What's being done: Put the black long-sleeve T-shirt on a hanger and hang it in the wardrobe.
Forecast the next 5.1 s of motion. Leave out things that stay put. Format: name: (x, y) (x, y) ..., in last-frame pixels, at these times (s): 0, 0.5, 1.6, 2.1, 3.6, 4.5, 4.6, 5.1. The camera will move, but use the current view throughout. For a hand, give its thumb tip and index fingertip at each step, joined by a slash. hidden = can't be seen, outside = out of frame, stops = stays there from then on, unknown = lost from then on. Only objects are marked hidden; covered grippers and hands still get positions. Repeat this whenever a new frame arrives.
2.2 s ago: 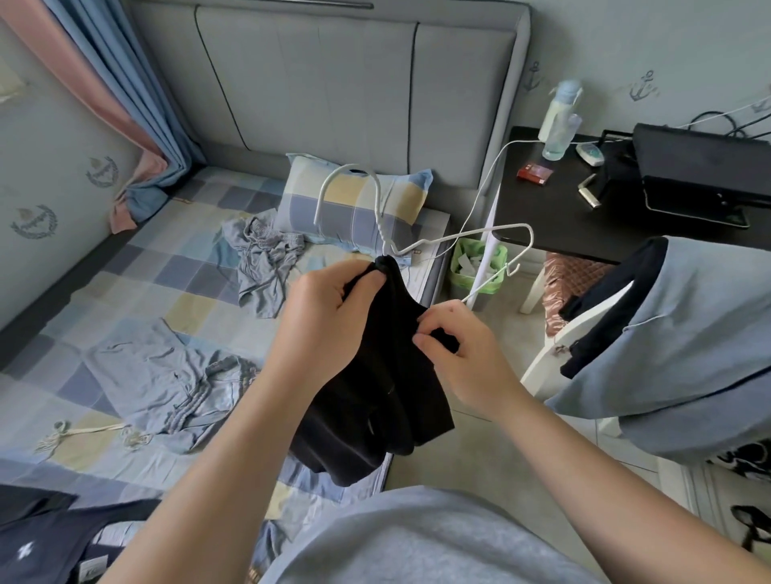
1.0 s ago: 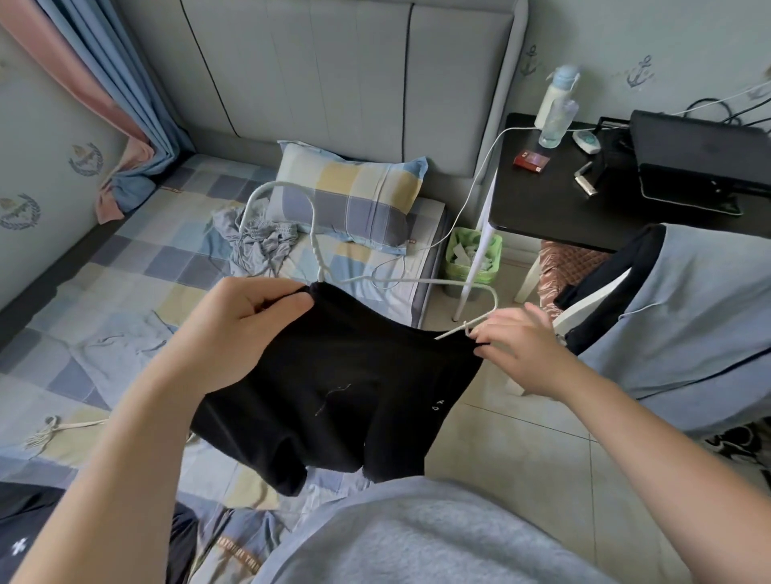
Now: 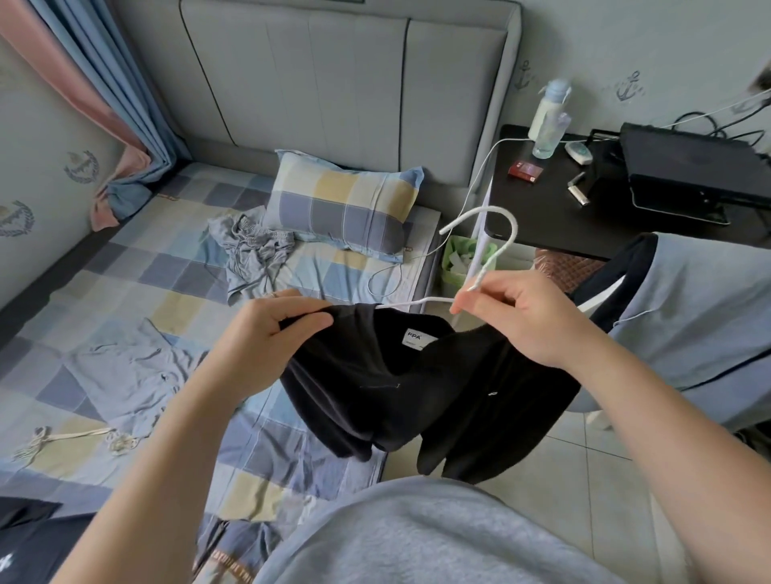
black long-sleeve T-shirt: (428, 385) (428, 393) (414, 404) (416, 403) (414, 413) (370, 357) (373, 357) (460, 375)
white wire hanger: (467, 293) (470, 278) (461, 309) (468, 302) (456, 305) (382, 240) (391, 242) (493, 263)
left hand: (328, 316)/(345, 310) (316, 331)/(312, 312) (336, 334)/(337, 316) (331, 322)/(338, 328) (334, 324)/(337, 333) (258, 294)/(264, 292) (261, 294)/(269, 293) (369, 291)/(381, 289)
right hand: (455, 293)/(453, 313) (464, 273)/(471, 302) (452, 308)/(465, 342) (459, 298)/(471, 332) (451, 301)/(454, 327) (520, 313)/(521, 300) (512, 311)/(524, 293) (614, 346)/(607, 354)

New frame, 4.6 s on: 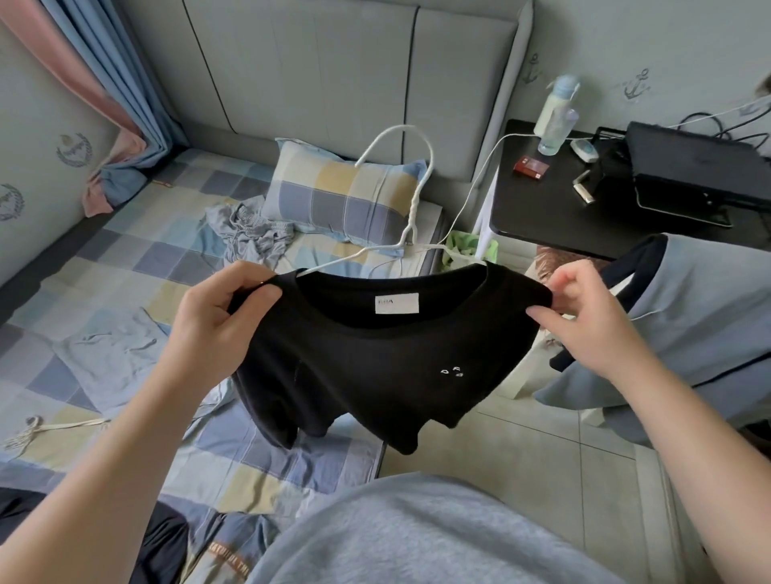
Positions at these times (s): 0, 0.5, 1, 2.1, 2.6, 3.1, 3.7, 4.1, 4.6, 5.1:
black long-sleeve T-shirt: (388, 355) (475, 376) outside outside outside hidden hidden hidden hidden hidden
white wire hanger: (408, 238) (511, 262) outside outside hidden hidden hidden hidden hidden hidden
left hand: (274, 289)/(283, 288) (383, 288)/(397, 286) (718, 338)/(709, 333) outside outside unknown
right hand: (527, 311)/(542, 293) (630, 349)/(624, 357) outside outside unknown

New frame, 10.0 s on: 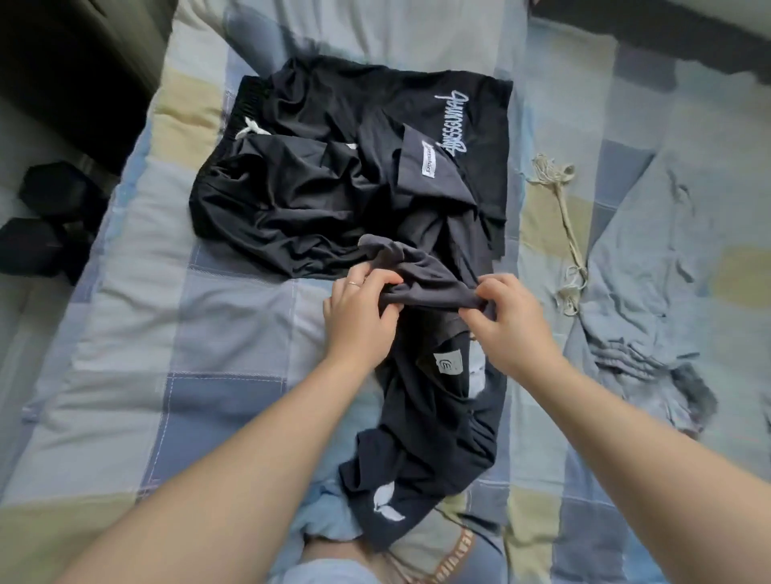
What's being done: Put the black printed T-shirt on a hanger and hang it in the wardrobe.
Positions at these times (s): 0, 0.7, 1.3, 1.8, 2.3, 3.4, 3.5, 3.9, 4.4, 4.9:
black printed T-shirt: (434, 337) (521, 496) outside hidden hidden hidden hidden hidden hidden hidden
left hand: (394, 303)/(398, 281) outside outside unknown
right hand: (464, 308)/(474, 311) outside outside unknown

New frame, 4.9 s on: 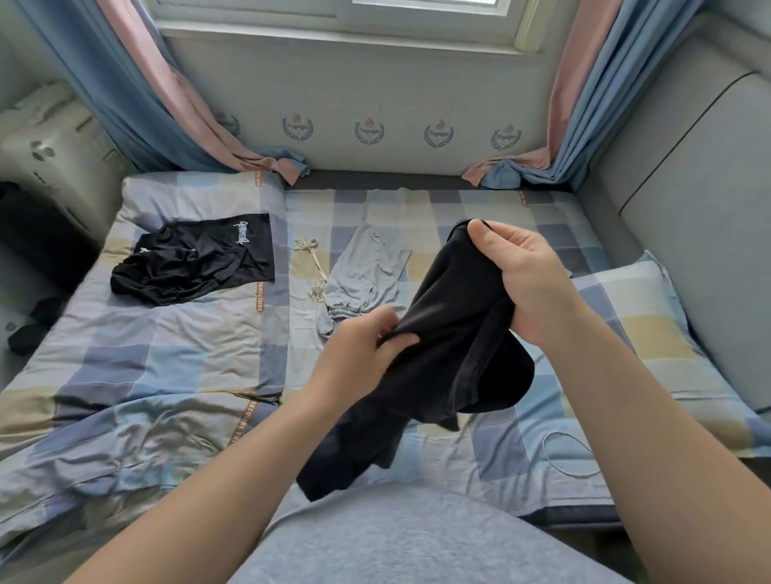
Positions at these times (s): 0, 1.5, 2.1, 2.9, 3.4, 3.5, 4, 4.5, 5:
black printed T-shirt: (440, 355) (411, 379) (427, 370) (355, 365) (443, 380) (436, 373) (356, 373) (320, 385) (402, 388)
left hand: (412, 335)/(390, 344) (368, 324)/(364, 313) (396, 338)/(385, 366) (328, 268)/(351, 278) (402, 404)/(399, 401) (379, 379)/(383, 379) (329, 312)/(348, 295) (336, 314)/(363, 301) (375, 356)/(381, 357)
right hand: (468, 222)/(453, 237) (438, 288)/(443, 313) (488, 265)/(494, 256) (403, 341)/(400, 342) (468, 283)/(462, 276) (480, 283)/(476, 271) (428, 408)/(434, 411) (365, 348)/(351, 320) (409, 321)/(402, 319)

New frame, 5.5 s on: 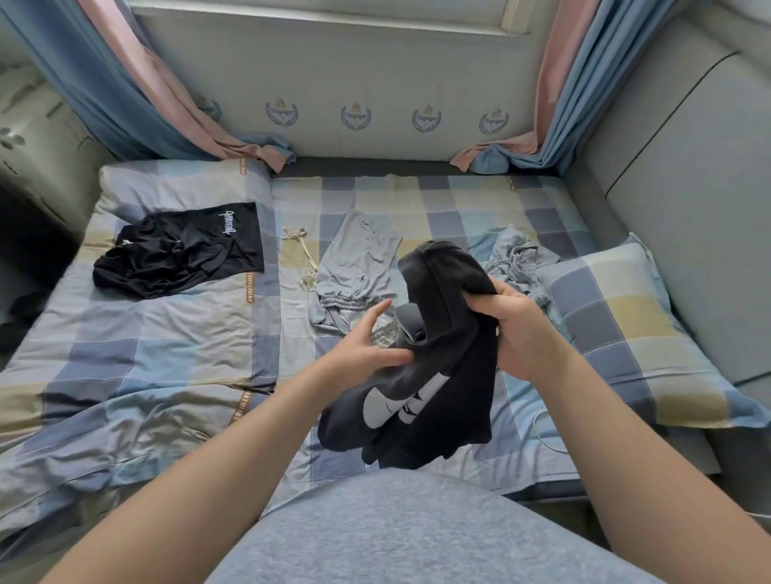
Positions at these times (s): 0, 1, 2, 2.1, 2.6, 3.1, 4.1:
black printed T-shirt: (428, 361) (375, 401) (317, 417) (303, 413) (241, 430) (247, 493) hidden
left hand: (414, 357)/(398, 305) (351, 357)/(334, 349) (289, 366)/(289, 330) (283, 364)/(285, 318) (240, 378)/(219, 390) (213, 396)/(228, 407) unknown
right hand: (456, 293)/(437, 281) (412, 363)/(410, 342) (345, 387)/(347, 392) (337, 388)/(340, 390) (249, 350)/(265, 359) outside/(337, 557) unknown

